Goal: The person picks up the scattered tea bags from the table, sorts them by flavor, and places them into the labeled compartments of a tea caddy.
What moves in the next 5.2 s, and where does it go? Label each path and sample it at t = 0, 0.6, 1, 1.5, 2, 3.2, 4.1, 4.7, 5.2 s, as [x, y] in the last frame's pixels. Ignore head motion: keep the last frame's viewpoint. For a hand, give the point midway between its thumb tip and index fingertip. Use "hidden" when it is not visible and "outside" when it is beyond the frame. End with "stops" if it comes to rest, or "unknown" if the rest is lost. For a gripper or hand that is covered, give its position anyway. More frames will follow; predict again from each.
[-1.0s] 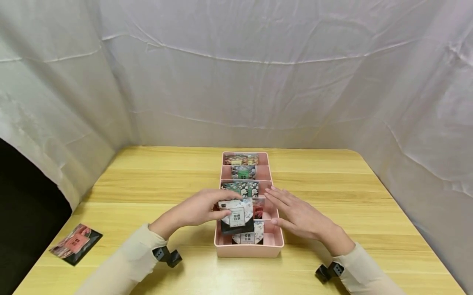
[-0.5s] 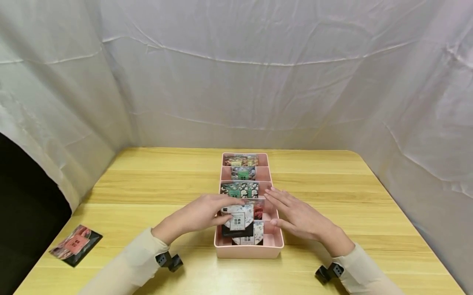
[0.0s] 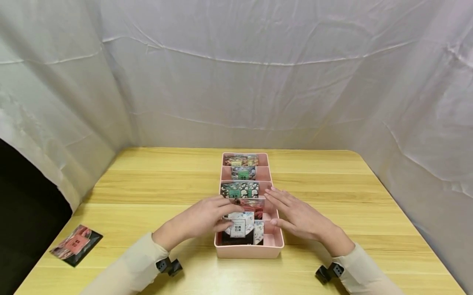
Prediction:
left hand: [240, 218] [236, 222] [226, 220] [202, 215] [179, 214] [120, 218] [94, 228] [88, 233] [90, 227]

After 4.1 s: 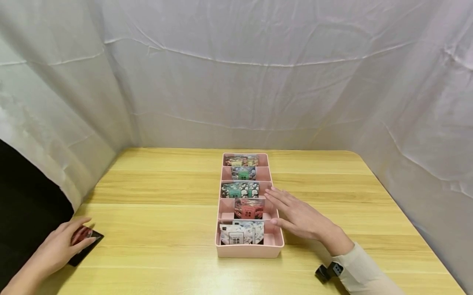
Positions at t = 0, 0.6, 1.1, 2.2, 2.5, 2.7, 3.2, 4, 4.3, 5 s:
red and black tea bag packet: [80, 243] [80, 243] [84, 239] [114, 218] [122, 213] [128, 210] [146, 200] [171, 189] [180, 188] [207, 188]
left hand: [95, 227] [89, 232] [91, 227] [116, 206] [126, 200] [131, 197] [147, 188] [171, 179] [180, 177] [207, 176]

